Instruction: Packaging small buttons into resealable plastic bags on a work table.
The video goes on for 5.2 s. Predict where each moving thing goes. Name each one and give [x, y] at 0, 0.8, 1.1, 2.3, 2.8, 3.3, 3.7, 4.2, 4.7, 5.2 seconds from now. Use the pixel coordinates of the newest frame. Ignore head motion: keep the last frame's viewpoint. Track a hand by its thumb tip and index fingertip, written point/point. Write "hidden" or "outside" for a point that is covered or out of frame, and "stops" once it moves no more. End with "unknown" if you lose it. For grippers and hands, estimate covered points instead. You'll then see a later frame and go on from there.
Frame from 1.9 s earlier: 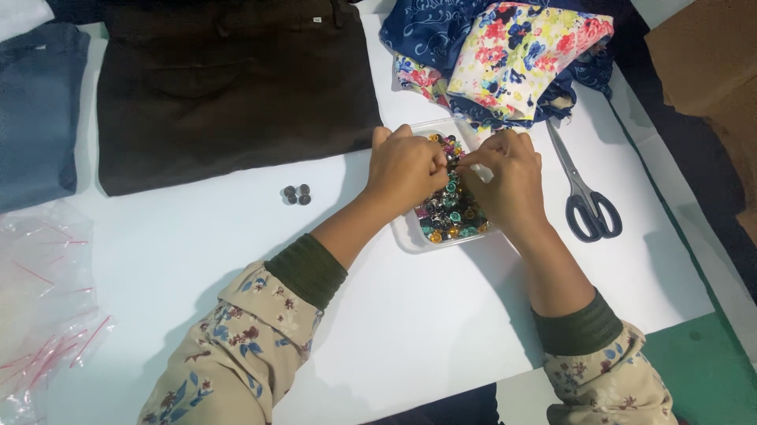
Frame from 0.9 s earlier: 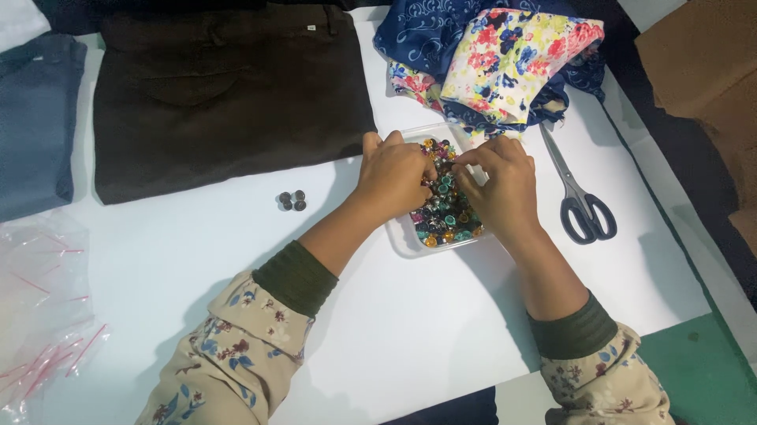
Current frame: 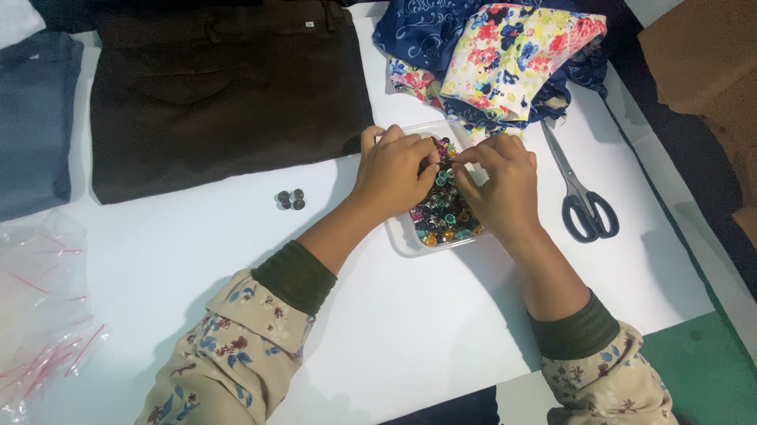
small dark round button: hidden [304, 233] [302, 221] [297, 216] stops
left hand: [433, 168]/[430, 166] [278, 237]/[271, 240] [280, 225]/[275, 226] [401, 171]/[405, 168] [404, 175]/[405, 173] [412, 172]/[410, 173] [413, 159]/[406, 159] [419, 167]/[410, 167] [413, 160]/[407, 163] [418, 158]/[410, 158]
right hand: [455, 166]/[458, 162] [307, 237]/[315, 235] [311, 224]/[316, 223] [423, 166]/[419, 157] [425, 172]/[422, 162] [430, 169]/[426, 159] [431, 171]/[428, 161] [431, 192]/[427, 181] [435, 166]/[431, 158] [429, 164]/[435, 147]

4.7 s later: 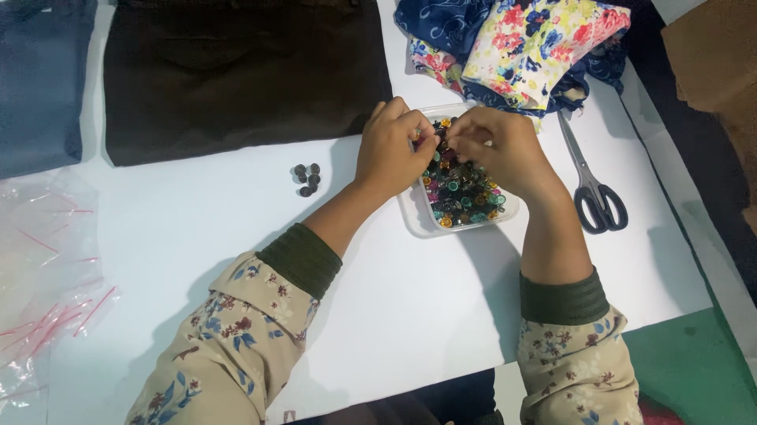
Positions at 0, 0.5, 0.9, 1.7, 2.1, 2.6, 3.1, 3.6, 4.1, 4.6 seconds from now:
small clear zip bag with red seal: hidden hidden hidden hidden hidden hidden hidden hidden [58, 301] [74, 295]
small dark round button: hidden [445, 136] [404, 139] [315, 205] stops
small dark round button: hidden [436, 131] [396, 142] [307, 209] stops
left hand: [430, 139]/[425, 140] [437, 135]/[428, 135] [398, 147]/[388, 149] [297, 213]/[296, 215] [296, 208]/[292, 197] [292, 200]/[292, 178] [285, 190]/[286, 165] [111, 228]/[104, 200] [77, 335]/[73, 276] [88, 316]/[78, 282]
right hand: [454, 145]/[450, 136] [448, 142]/[455, 125] [412, 149]/[417, 134] [325, 200]/[317, 199] [321, 194]/[319, 186] [327, 184]/[312, 175] [330, 177]/[312, 163] [186, 270]/[151, 273] [94, 306]/[89, 287] [95, 288]/[103, 279]

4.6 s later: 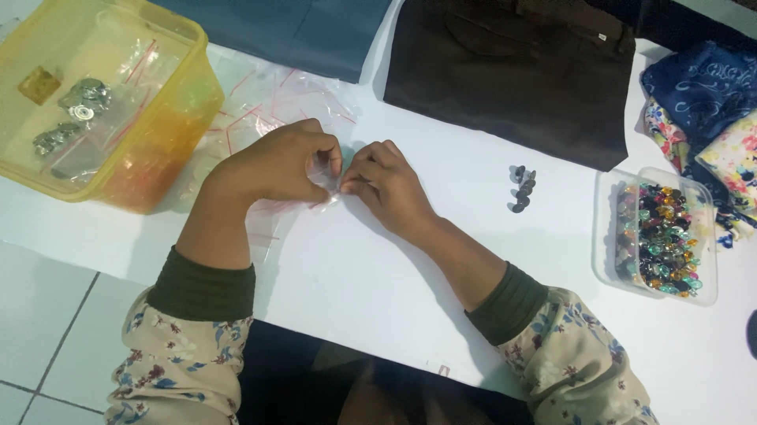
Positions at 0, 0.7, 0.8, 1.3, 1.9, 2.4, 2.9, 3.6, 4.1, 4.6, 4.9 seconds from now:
small clear zip bag with red seal: [323, 183] [322, 190] [326, 183] [351, 170] [347, 136] [464, 182] [488, 197] [477, 213] [477, 209] [471, 202] [471, 200]
left hand: [324, 204]/[327, 174] [324, 179]/[329, 175] [325, 179]/[329, 174] [361, 194]/[358, 162] [346, 122]/[334, 115] [472, 160]/[473, 159] [473, 184]/[469, 191] [480, 238]/[508, 195] [481, 228]/[498, 196] [480, 224]/[496, 188] [480, 222]/[495, 185]
right hand: [341, 185]/[346, 181] [343, 191]/[344, 186] [349, 190]/[350, 186] [379, 170]/[378, 173] [386, 162]/[388, 138] [488, 180]/[476, 185] [509, 209]/[502, 199] [482, 222]/[494, 206] [499, 213]/[506, 200] [532, 213]/[530, 198] [525, 213]/[526, 205]

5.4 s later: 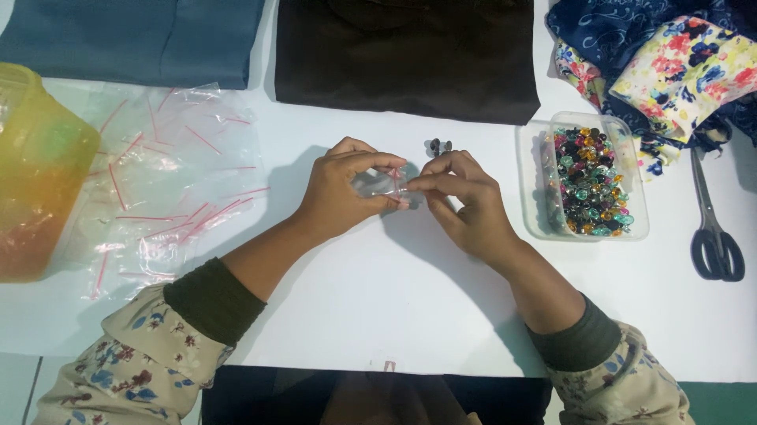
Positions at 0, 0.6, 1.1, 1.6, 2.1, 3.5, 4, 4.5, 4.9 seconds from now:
small dark round button: [443, 163] [443, 163] [443, 163] [443, 163] [443, 163] [441, 159] [412, 173] hidden hidden
left hand: [402, 207]/[403, 168] [412, 219]/[413, 169] [404, 210]/[404, 171] [405, 207]/[402, 167] stops
right hand: [424, 191]/[408, 187] [417, 196]/[408, 194] [458, 168]/[454, 162] [442, 172]/[444, 168] [447, 153]/[446, 148] [448, 159]/[448, 149] [413, 177]/[418, 170] [450, 156]/[445, 144] [444, 163]/[442, 156]

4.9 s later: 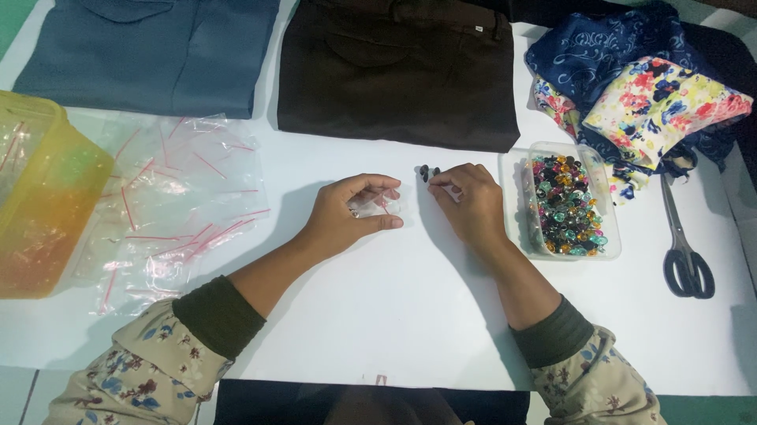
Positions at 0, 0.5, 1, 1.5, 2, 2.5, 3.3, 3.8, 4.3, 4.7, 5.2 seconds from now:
small dark round button: [423, 169] [423, 169] [423, 169] [423, 169] [423, 169] [423, 169] [423, 169] [423, 169] [418, 174] [407, 187] hidden
small dark round button: [435, 171] [435, 171] [435, 171] [434, 178] [400, 200] hidden hidden hidden hidden hidden hidden
small dark round button: [431, 184] [396, 202] hidden hidden hidden hidden hidden hidden hidden hidden hidden
left hand: [403, 227]/[397, 188] [406, 225]/[399, 184] [404, 226]/[398, 184] [403, 226]/[399, 184] [402, 226]/[396, 184] [404, 227]/[398, 185] [402, 223]/[396, 181] [402, 226]/[397, 183] [402, 222]/[397, 181] [403, 221]/[397, 180] [386, 194]/[395, 178]
right hand: [435, 187]/[433, 181] [405, 205]/[401, 201] [442, 179]/[439, 159] [437, 181]/[434, 174] [404, 203]/[396, 199] [427, 184]/[422, 171] [418, 185]/[417, 180] [427, 175]/[425, 169] [431, 181]/[418, 173] [412, 190]/[403, 181] [398, 205]/[390, 191]

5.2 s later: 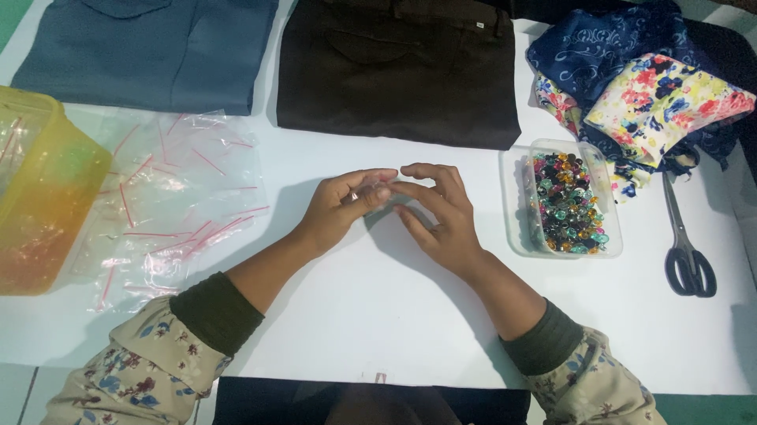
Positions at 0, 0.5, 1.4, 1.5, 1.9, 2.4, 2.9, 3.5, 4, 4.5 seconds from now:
small clear zip bag with red seal: [375, 194] [383, 210] [348, 210] [330, 217] [133, 242] outside outside outside hidden hidden
left hand: [387, 189]/[396, 174] [388, 193]/[385, 225] [378, 207]/[366, 210] [362, 219]/[351, 219] [194, 246]/[176, 231] outside outside [122, 158]/[110, 180] [475, 214]/[481, 213] [538, 239]/[540, 221]
right hand: [399, 201]/[391, 187] [396, 204]/[395, 198] [382, 189]/[379, 188] [361, 194]/[361, 193] [201, 199]/[204, 196] outside [5, 230]/[8, 234] [227, 221]/[205, 223] [554, 222]/[546, 207] [573, 237]/[571, 213]

